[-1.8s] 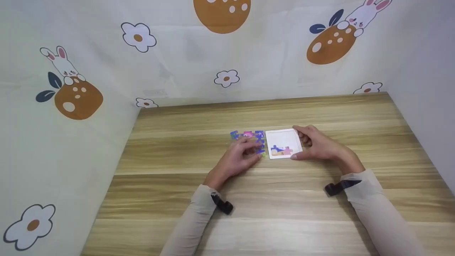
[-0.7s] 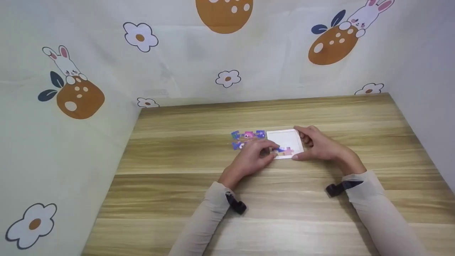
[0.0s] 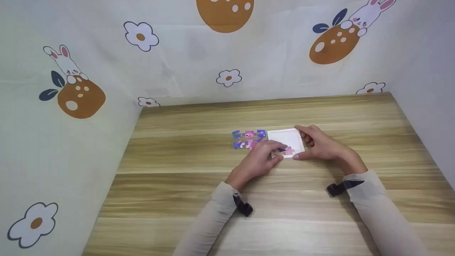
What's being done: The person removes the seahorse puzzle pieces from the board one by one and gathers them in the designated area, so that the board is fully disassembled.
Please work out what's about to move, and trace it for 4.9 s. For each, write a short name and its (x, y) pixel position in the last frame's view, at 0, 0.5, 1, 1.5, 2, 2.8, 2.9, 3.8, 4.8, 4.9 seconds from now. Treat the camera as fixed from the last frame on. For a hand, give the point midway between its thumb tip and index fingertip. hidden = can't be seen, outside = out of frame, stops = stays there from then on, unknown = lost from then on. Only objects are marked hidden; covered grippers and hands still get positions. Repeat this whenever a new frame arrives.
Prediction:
pink puzzle piece with white back: (289, 151) (289, 151) (293, 169) (293, 169) (293, 168) (284, 160) (279, 157) (249, 152) (252, 154) (252, 154)
left hand: (282, 155) (283, 155) (282, 154) (286, 165) (291, 172) (282, 162) (277, 160) (248, 155) stops

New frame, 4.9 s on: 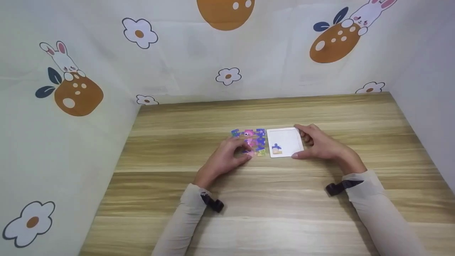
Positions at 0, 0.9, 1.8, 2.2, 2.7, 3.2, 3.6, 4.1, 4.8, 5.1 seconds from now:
blue and tan corner puzzle piece: (277, 149) (277, 149) (277, 149) (277, 149) (277, 149) (277, 149) (277, 149) (275, 148) (252, 146) (244, 149)
left hand: (248, 156) (272, 156) (275, 152) (275, 152) (275, 150) (275, 150) (275, 150) (272, 148) (249, 149) (240, 153)

